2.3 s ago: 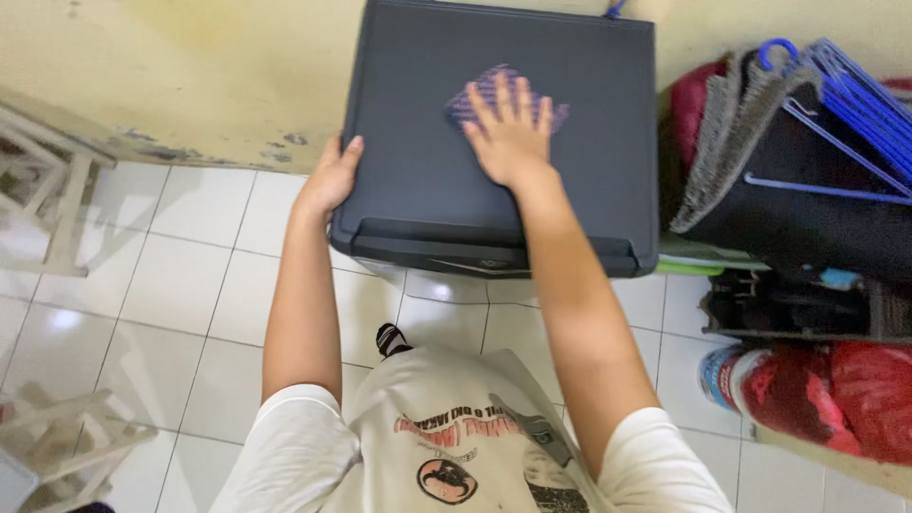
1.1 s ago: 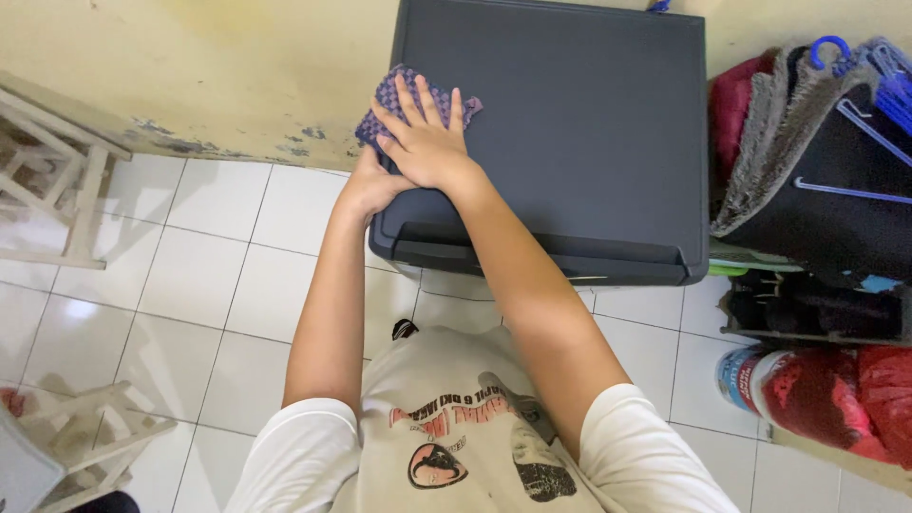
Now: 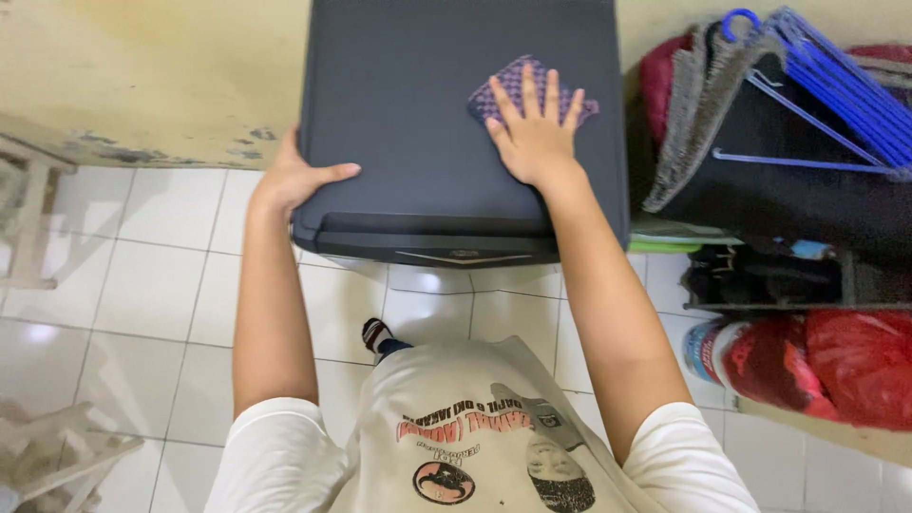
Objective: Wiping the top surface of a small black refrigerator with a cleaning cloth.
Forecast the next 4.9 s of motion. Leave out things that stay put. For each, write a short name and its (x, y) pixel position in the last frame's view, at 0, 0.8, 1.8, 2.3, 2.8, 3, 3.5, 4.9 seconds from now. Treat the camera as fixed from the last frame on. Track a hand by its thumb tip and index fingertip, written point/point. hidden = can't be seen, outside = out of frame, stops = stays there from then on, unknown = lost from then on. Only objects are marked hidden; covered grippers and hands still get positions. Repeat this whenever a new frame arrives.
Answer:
purple checkered cleaning cloth: (527, 97) (406, 103) (451, 93) (370, 101) (597, 98) (547, 96) (340, 115) (406, 136)
left hand: (356, 171)/(307, 124) (359, 171)/(314, 126) (363, 171)/(312, 127) (366, 176)/(333, 130) (364, 165)/(335, 130) (344, 156)/(323, 125) (353, 170)/(288, 119) (261, 195)/(294, 138)
right hand: (493, 118)/(498, 79) (378, 137)/(371, 94) (418, 121)/(420, 81) (348, 132)/(337, 93) (575, 107)/(589, 71) (520, 108)/(531, 69) (304, 152)/(302, 112) (382, 164)/(381, 122)

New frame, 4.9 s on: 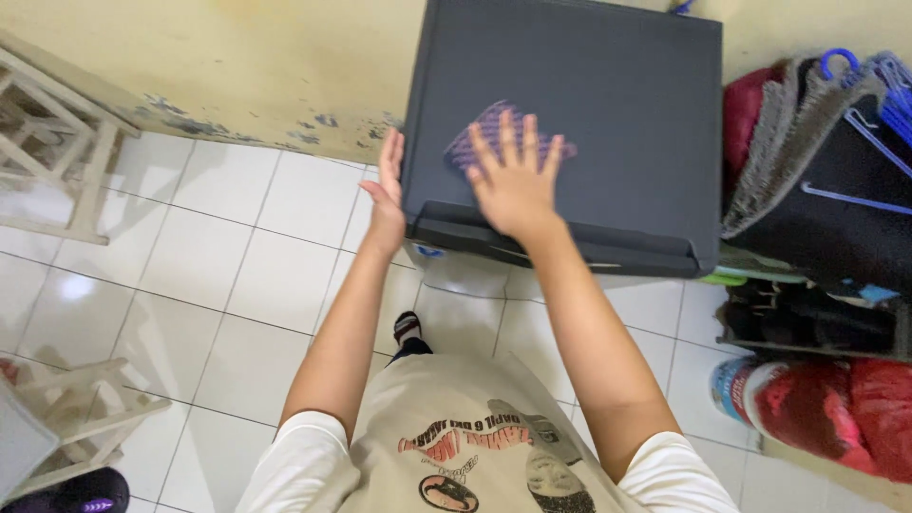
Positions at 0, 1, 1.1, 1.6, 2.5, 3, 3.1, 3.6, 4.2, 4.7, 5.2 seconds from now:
purple checkered cleaning cloth: (502, 143) (652, 159) (696, 169) (668, 170) (512, 210) (692, 209) (694, 208) (539, 188) (517, 185) (719, 207) (543, 157)
left hand: (361, 184)/(390, 130) (406, 158)/(384, 121) (402, 156)/(382, 121) (369, 183)/(387, 119) (482, 171)/(482, 153) (553, 185)/(526, 148) (564, 193)/(536, 153) (536, 239)/(514, 176) (523, 200)/(510, 151) (574, 201)/(551, 158) (414, 187)/(478, 151)
right hand: (474, 167)/(479, 125) (615, 184)/(634, 139) (660, 188)/(681, 144) (636, 195)/(645, 150) (482, 257)/(474, 218) (671, 241)/(693, 192) (670, 238)/(694, 190) (504, 216)/(517, 165) (488, 219)/(489, 169) (698, 218)/(718, 177) (505, 181)/(512, 134)

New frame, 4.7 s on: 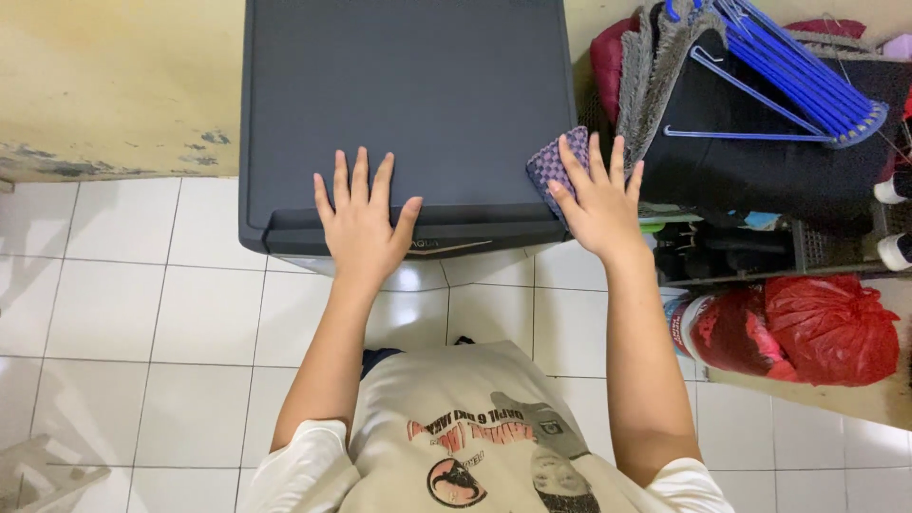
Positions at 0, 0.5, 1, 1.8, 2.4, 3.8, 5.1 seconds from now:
purple checkered cleaning cloth: (569, 171) (386, 156) (338, 172) (405, 133) (308, 151) (282, 122) (272, 87)
left hand: (418, 196)/(387, 156) (210, 223)/(295, 166) (276, 174)/(272, 142) (333, 218)/(322, 160) (325, 208)/(281, 140) (301, 188)/(246, 145) (358, 220)/(291, 156)
right hand: (551, 186)/(563, 141) (353, 188)/(348, 138) (312, 221)/(298, 160) (371, 160)/(372, 108) (290, 202)/(269, 146) (266, 159)/(245, 107) (252, 125)/(228, 71)

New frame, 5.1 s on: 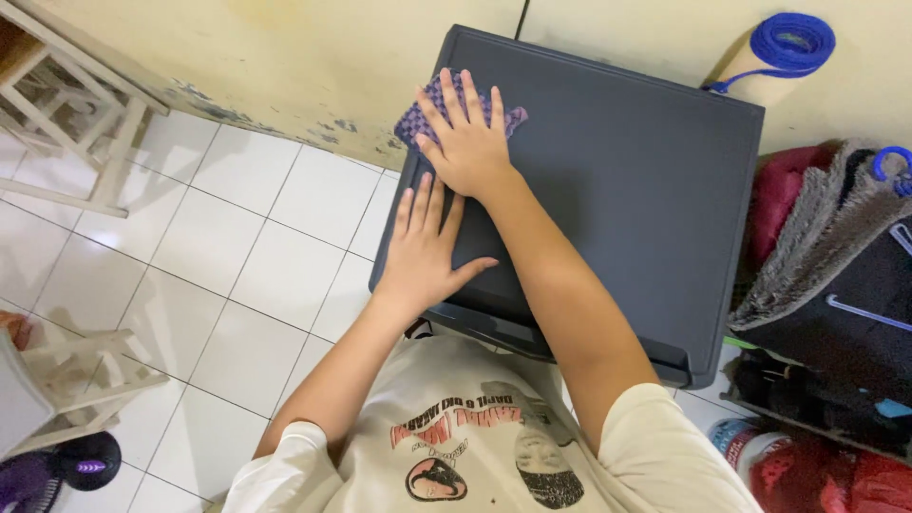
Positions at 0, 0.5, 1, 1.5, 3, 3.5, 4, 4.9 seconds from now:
purple checkered cleaning cloth: (453, 114) (656, 150) (672, 162) (462, 95) (462, 68) (565, 100) (720, 146) (453, 120)
left hand: (493, 262)/(455, 186) (489, 236)/(455, 182) (499, 245)/(458, 178) (494, 245)/(481, 185) (479, 192)/(454, 140) (483, 196)/(463, 145) (482, 176)/(453, 155) (334, 148)/(366, 131)
right hand: (423, 142)/(422, 90) (623, 164)/(643, 117) (639, 168)/(663, 124) (428, 119)/(428, 68) (430, 86)/(433, 37) (527, 125)/(547, 69) (694, 151)/(733, 110) (410, 163)/(413, 109)

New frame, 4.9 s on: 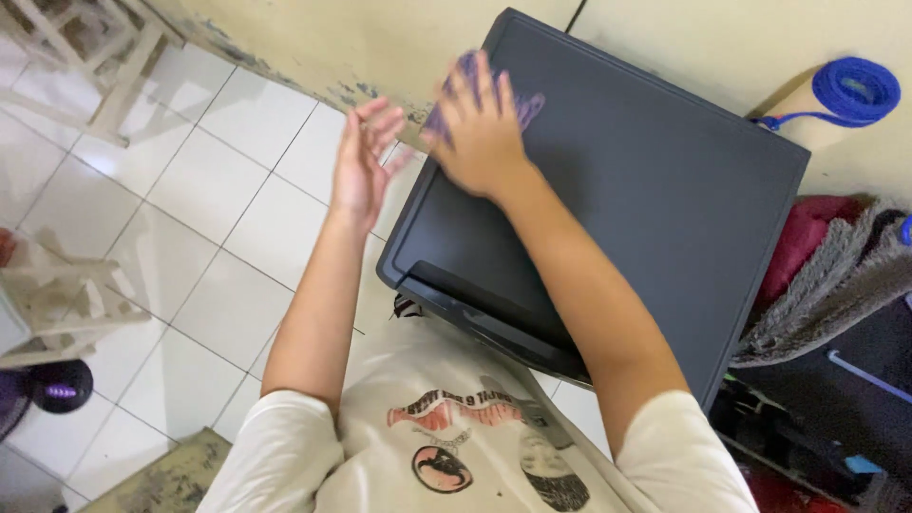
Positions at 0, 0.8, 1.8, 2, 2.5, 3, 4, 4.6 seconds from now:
purple checkered cleaning cloth: (477, 103) (593, 70) (689, 351) (688, 346) (761, 171) (723, 273) (752, 155) (659, 302)
left hand: (350, 109)/(386, 98) (468, 209)/(452, 169) (667, 184)/(676, 131) (667, 185)/(678, 134) (671, 190)/(682, 140) (665, 187)/(680, 136) (663, 169)/(686, 139) (664, 164)/(677, 116)
right hand: (426, 140)/(438, 84) (556, 84)/(567, 29) (657, 374)/(696, 333) (661, 369)/(697, 331) (735, 174)/(787, 146) (691, 293)/(733, 253) (702, 158)/(738, 115) (601, 335)/(627, 269)

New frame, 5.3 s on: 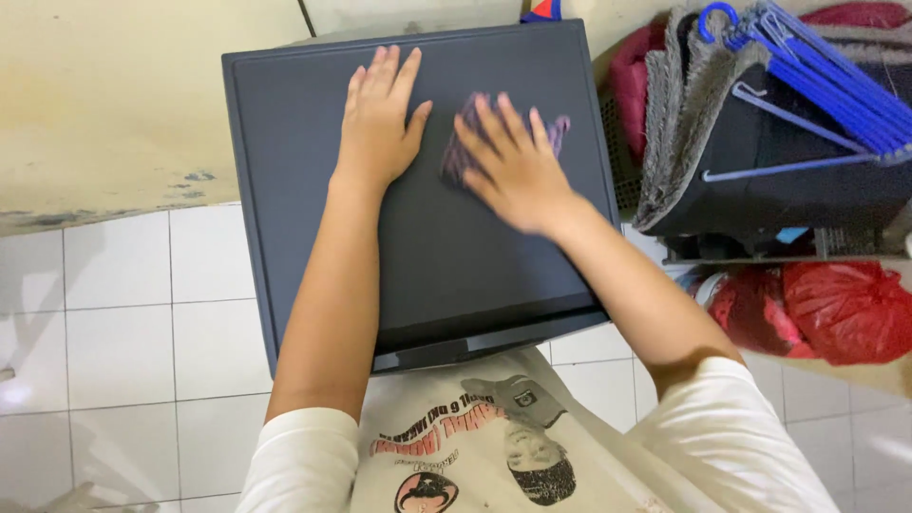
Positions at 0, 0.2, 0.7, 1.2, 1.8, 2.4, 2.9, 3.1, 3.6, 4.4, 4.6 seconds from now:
purple checkered cleaning cloth: (494, 144) (489, 62) (456, 252) (472, 197) (462, 36) (457, 307) (488, 188) (513, 59) (373, 44) (304, 72) (305, 108)
left hand: (427, 103)/(413, 48) (408, 94)/(373, 38) (359, 93)/(359, 39) (378, 89)/(374, 33) (385, 93)/(378, 40) (392, 75)/(390, 49) (395, 80)/(390, 49) (404, 103)/(391, 56) (334, 239)/(275, 205) (316, 229)/(257, 197) (297, 225)/(234, 198)
right hand: (468, 179)/(462, 123) (450, 90)/(446, 30) (438, 307)/(405, 253) (447, 246)/(436, 191) (410, 65)/(420, 1) (447, 369)/(409, 336) (458, 238)/(446, 175) (470, 108)/(470, 42) (341, 83)/(324, 21) (266, 122)/(255, 64) (265, 150)/(257, 97)

